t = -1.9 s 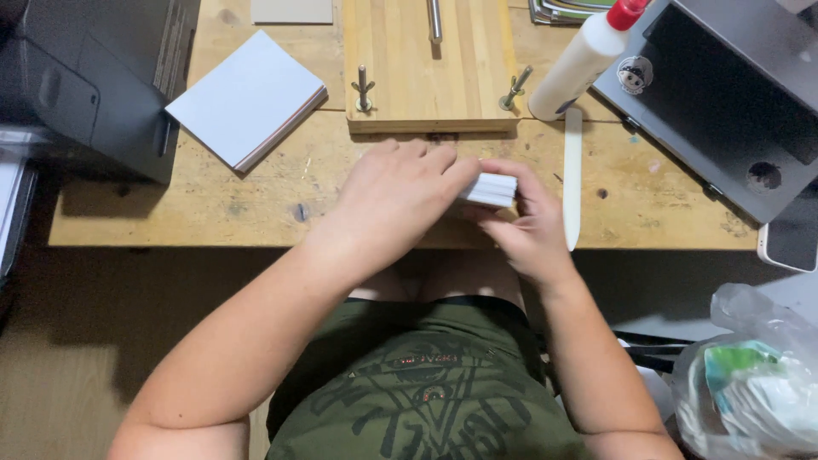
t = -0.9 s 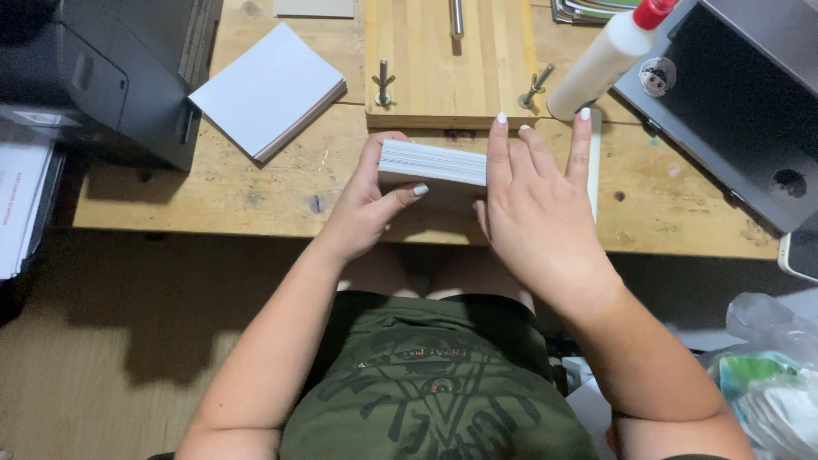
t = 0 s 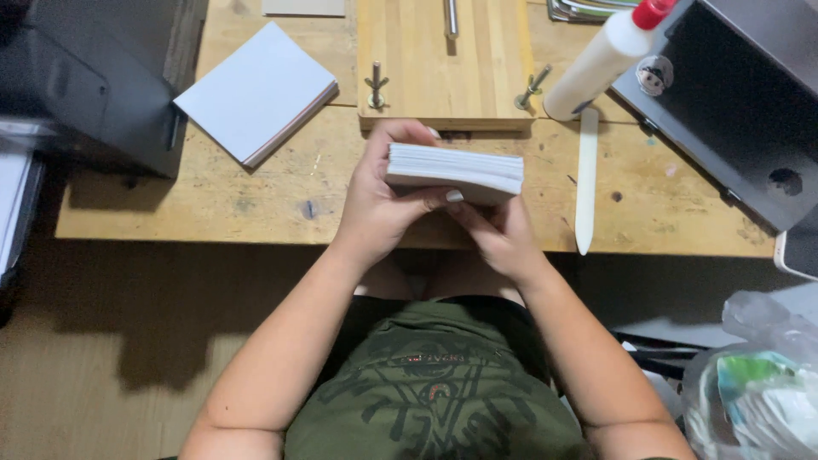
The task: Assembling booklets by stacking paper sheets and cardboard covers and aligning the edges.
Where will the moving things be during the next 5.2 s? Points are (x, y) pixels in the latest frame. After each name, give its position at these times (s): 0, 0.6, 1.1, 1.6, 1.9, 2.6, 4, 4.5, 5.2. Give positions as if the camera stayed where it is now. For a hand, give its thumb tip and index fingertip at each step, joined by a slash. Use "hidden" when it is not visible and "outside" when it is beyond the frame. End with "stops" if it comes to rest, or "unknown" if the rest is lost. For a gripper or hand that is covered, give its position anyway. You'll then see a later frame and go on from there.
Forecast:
paper stack with cardboard covers: (455, 172) (426, 164) (470, 151) (446, 168) (439, 166) (445, 152) (490, 179) (489, 168) (532, 170)
left hand: (455, 194)/(420, 137) (449, 195)/(427, 152) (480, 192)/(465, 141) (473, 204)/(452, 146) (459, 201)/(449, 143) (444, 162)/(422, 120) (494, 203)/(461, 109) (482, 197)/(449, 143) (462, 224)/(474, 181)
right hand: (454, 202)/(460, 172) (449, 182)/(456, 120) (502, 192)/(505, 90) (501, 175)/(473, 120) (464, 187)/(455, 103) (477, 177)/(490, 151) (479, 205)/(508, 162) (472, 200)/(504, 159) (538, 188)/(535, 161)

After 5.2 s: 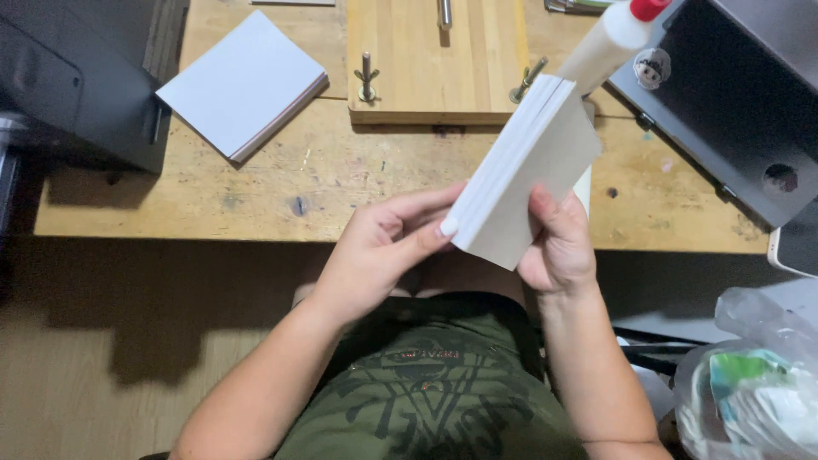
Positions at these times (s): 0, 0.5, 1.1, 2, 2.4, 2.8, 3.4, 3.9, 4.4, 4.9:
paper stack with cardboard covers: (527, 169) (516, 194) (520, 200) (429, 190) (434, 195) (433, 186) (516, 166) (502, 176) (501, 208) (491, 237)
left hand: (456, 224)/(468, 180) (479, 289)/(482, 219) (452, 261)/(468, 222) (411, 202)/(419, 186) (409, 204)/(426, 181) (431, 201)/(434, 162) (456, 179)/(442, 138) (453, 189)/(452, 157) (479, 238)/(483, 207) (490, 254)/(490, 222)
right hand: (533, 186)/(530, 159) (531, 212)/(504, 197) (536, 223)/(521, 183) (491, 200)/(479, 179) (479, 199)/(478, 183) (478, 198)/(474, 173) (470, 190)/(520, 159) (462, 201)/(486, 179) (497, 230)/(494, 188) (501, 245)/(478, 214)

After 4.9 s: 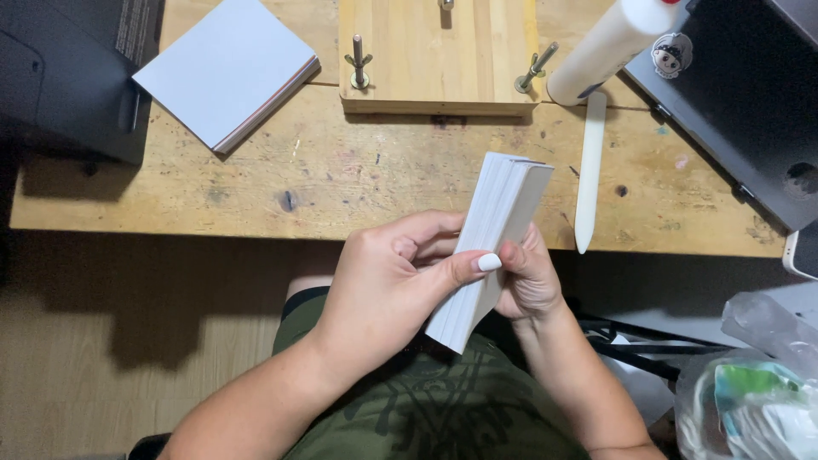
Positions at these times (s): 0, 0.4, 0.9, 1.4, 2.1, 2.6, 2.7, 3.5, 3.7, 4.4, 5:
paper stack with cardboard covers: (492, 243) (489, 248) (503, 220) (478, 281) (485, 287) (478, 266) (491, 257) (656, 189) (649, 194) stops
grey cardboard cover: outside outside outside outside outside outside outside outside outside outside (428, 196)
left hand: (490, 264)/(491, 227) (476, 252)/(489, 228) (472, 245)/(480, 212) (460, 244)/(465, 204) (457, 239)/(462, 207) (435, 210)/(432, 174) (436, 212)/(440, 172) (261, 22)/(277, 1) outside outside (369, 192)/(392, 200)
right hand: (503, 248)/(479, 212) (504, 250)/(480, 219) (499, 238)/(496, 190) (493, 281)/(463, 233) (503, 288)/(472, 237) (490, 271)/(475, 224) (483, 254)/(488, 218) (643, 186)/(658, 169) (667, 192)/(745, 159) (482, 219)/(476, 176) (447, 194)/(460, 155)

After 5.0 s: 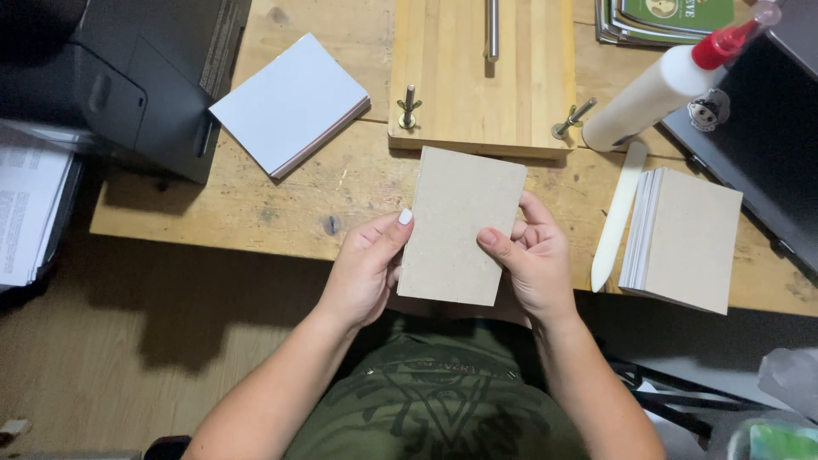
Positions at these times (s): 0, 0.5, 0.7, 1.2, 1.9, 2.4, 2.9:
grey cardboard cover: (461, 227) (464, 232) (470, 241) (497, 243) (495, 270) stops
left hand: (405, 220)/(426, 229) (397, 209)/(418, 227) (420, 222)/(433, 235) (408, 203)/(414, 202) (253, 103)/(242, 125) (286, 109)/(276, 113) (317, 123)/(272, 97)
right hand: (480, 228)/(495, 191) (496, 242)/(510, 245) (510, 251)/(517, 254) (528, 253)/(542, 255) (529, 272)/(544, 273) stops

